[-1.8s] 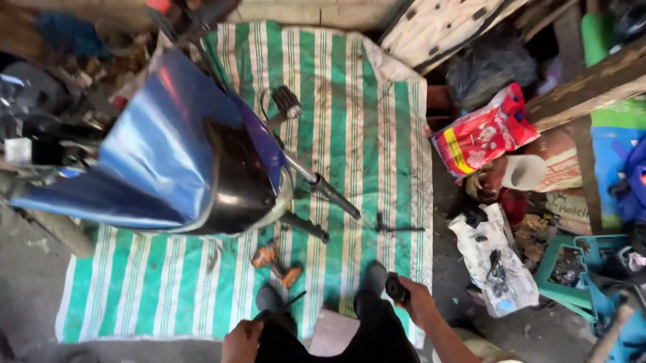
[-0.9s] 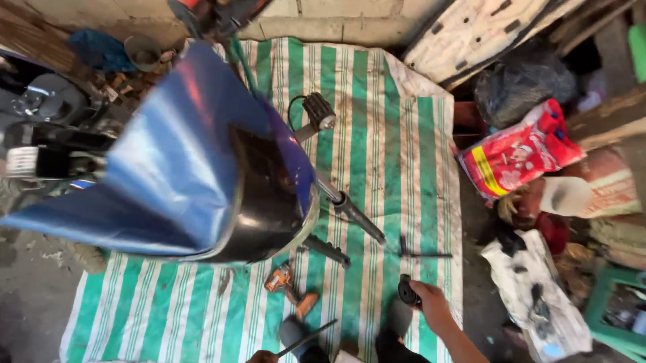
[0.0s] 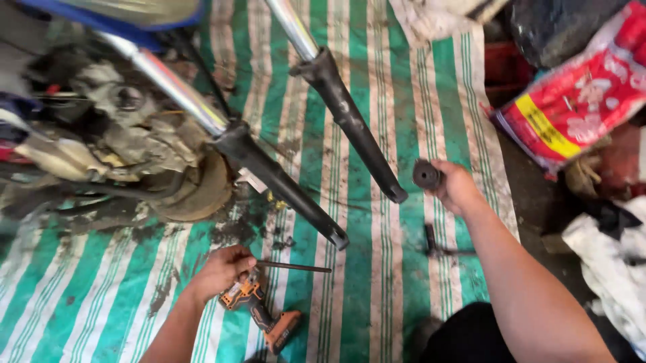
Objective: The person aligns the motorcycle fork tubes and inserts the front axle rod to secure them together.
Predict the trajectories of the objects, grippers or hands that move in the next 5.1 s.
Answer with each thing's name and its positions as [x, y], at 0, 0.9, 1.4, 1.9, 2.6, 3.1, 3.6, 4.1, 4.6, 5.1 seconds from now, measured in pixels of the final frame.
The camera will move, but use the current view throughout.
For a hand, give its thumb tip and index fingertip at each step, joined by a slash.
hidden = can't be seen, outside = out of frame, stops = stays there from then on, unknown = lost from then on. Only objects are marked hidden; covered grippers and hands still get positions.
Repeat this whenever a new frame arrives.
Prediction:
long metal axle rod: [283, 265] [274, 295] [270, 298] [291, 285] [324, 259] [334, 247] [336, 247] [337, 249] [369, 265] [369, 265]
round black speedometer gear hub: [427, 175] [452, 183] [447, 187] [445, 188] [439, 191] [436, 193] [426, 193] [411, 207] stops
left hand: [253, 263]/[253, 266] [247, 274]/[247, 279] [256, 276]/[257, 281] [272, 269]/[279, 278] [309, 262]/[305, 259] [321, 255]/[315, 248] [326, 255]/[319, 247] [325, 257]/[314, 247] [395, 164]/[350, 154] [398, 161]/[380, 154]
right hand: [440, 164]/[427, 165] [458, 163]/[454, 176] [452, 166]/[450, 179] [448, 168]/[447, 180] [435, 173]/[441, 184] [432, 178]/[439, 188] [421, 179]/[426, 188] [403, 194]/[410, 203] [404, 193]/[410, 204] [406, 198]/[412, 208]

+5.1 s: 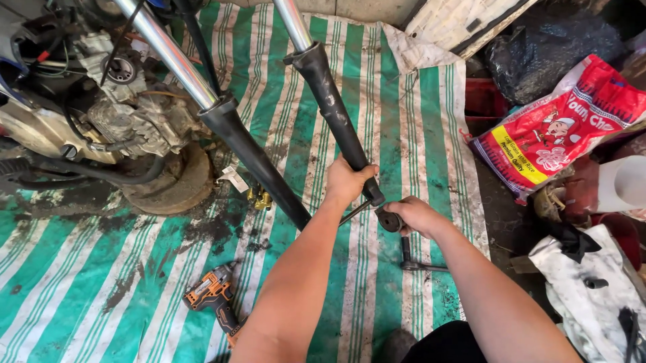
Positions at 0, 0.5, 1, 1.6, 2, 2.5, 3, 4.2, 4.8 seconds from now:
long metal axle rod: [353, 213] [353, 213] [308, 235] [306, 235] [309, 232] [308, 233] [308, 235] [315, 235] [336, 224]
round black speedometer gear hub: [390, 219] [397, 221] [389, 222] [387, 224] [388, 223] [386, 224] [394, 213] [388, 202] [444, 214]
left hand: [378, 169]/[361, 162] [275, 231]/[276, 235] [284, 236]/[294, 259] [286, 234]/[294, 260] [288, 235]/[295, 260] [288, 234]/[299, 262] [291, 251]/[295, 263] [294, 249]/[295, 267] [293, 262]/[290, 271]
right hand: [383, 207]/[389, 218] [388, 210]/[396, 221] [383, 212]/[392, 221] [380, 212]/[389, 222] [382, 212]/[389, 222] [379, 213]/[387, 222] [387, 203]/[397, 212] [388, 186]/[389, 200] [442, 198]/[446, 210]

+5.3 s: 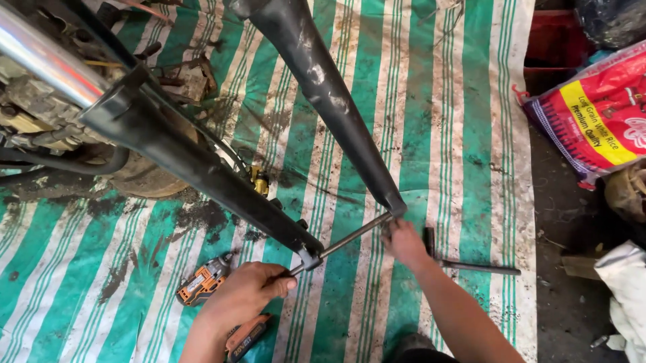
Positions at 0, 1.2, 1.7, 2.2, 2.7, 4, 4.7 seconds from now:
long metal axle rod: [341, 243] [340, 233] [337, 233] [342, 232] [341, 231] [348, 228] [347, 233]
black and chrome fork tube: [328, 93] [339, 92] [341, 87] [338, 92] [334, 94] [339, 90] [336, 88]
left hand: [291, 282]/[285, 290] [296, 264]/[299, 264] [295, 266]/[297, 262] [296, 254]/[299, 274] [298, 245]/[304, 272] [299, 247]/[313, 269] [305, 271]/[302, 263]
right hand: [384, 236]/[391, 226] [369, 174]/[372, 133] [362, 170]/[369, 136] [364, 174]/[368, 140] [361, 176]/[365, 142] [352, 174]/[366, 151] [353, 174]/[359, 169]

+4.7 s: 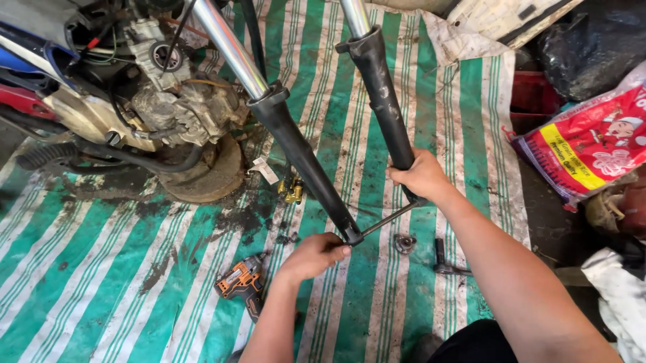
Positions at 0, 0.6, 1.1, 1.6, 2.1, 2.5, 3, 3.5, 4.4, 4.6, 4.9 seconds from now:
left hand: [347, 252]/[341, 251] [348, 242]/[343, 264] [340, 240]/[346, 262] [343, 245]/[347, 257] [343, 239]/[350, 265] [341, 238]/[344, 259] [345, 238]/[353, 256] [347, 243]/[352, 259] [348, 243]/[349, 259] [345, 243]/[352, 258] [321, 209]/[310, 205]
right hand: [387, 175]/[391, 172] [389, 173]/[391, 170] [389, 172]/[393, 169] [383, 168]/[389, 159] [388, 165]/[394, 159] [381, 167]/[390, 158] [384, 164]/[394, 156] [386, 168]/[391, 158] [390, 165]/[396, 158] [389, 166]/[395, 157] [393, 160]/[397, 143]

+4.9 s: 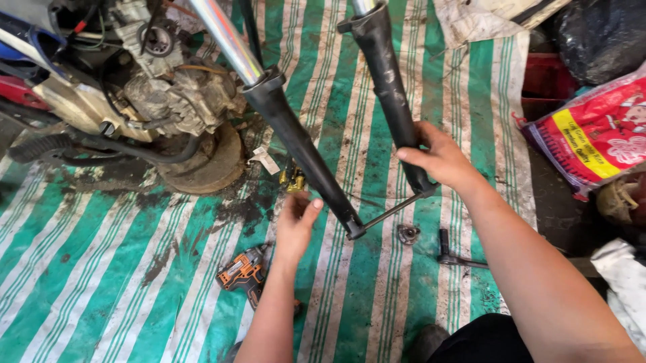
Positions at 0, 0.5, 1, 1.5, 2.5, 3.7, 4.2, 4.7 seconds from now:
left hand: [323, 201]/[312, 196] [350, 171]/[338, 170] [344, 172]/[342, 176] [349, 175]/[318, 170] [396, 178]/[371, 178] [331, 195]/[317, 185] [327, 191]/[317, 184] [322, 198]/[323, 194]
right hand: [398, 151]/[404, 133] [470, 202]/[474, 199] outside [401, 351]/[405, 349] outside/[392, 360] [383, 360]/[387, 340] outside outside

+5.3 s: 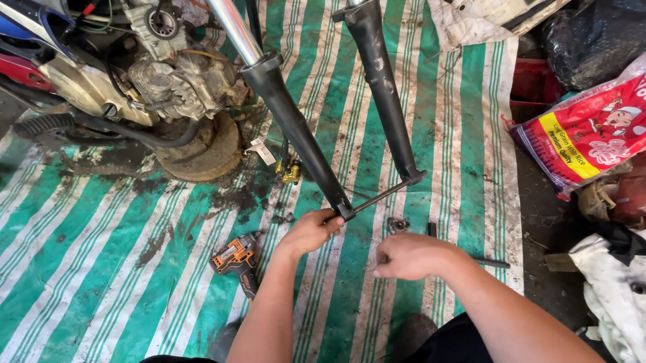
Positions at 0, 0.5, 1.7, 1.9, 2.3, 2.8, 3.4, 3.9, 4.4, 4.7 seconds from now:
right hand: [375, 271]/[391, 273] [362, 294]/[370, 287] [359, 293]/[365, 285] [355, 289]/[372, 285] [350, 292]/[367, 287] [354, 284]/[370, 282] [335, 303]/[352, 298] [377, 255]/[384, 256] [453, 232]/[426, 223] [461, 177]/[428, 159]

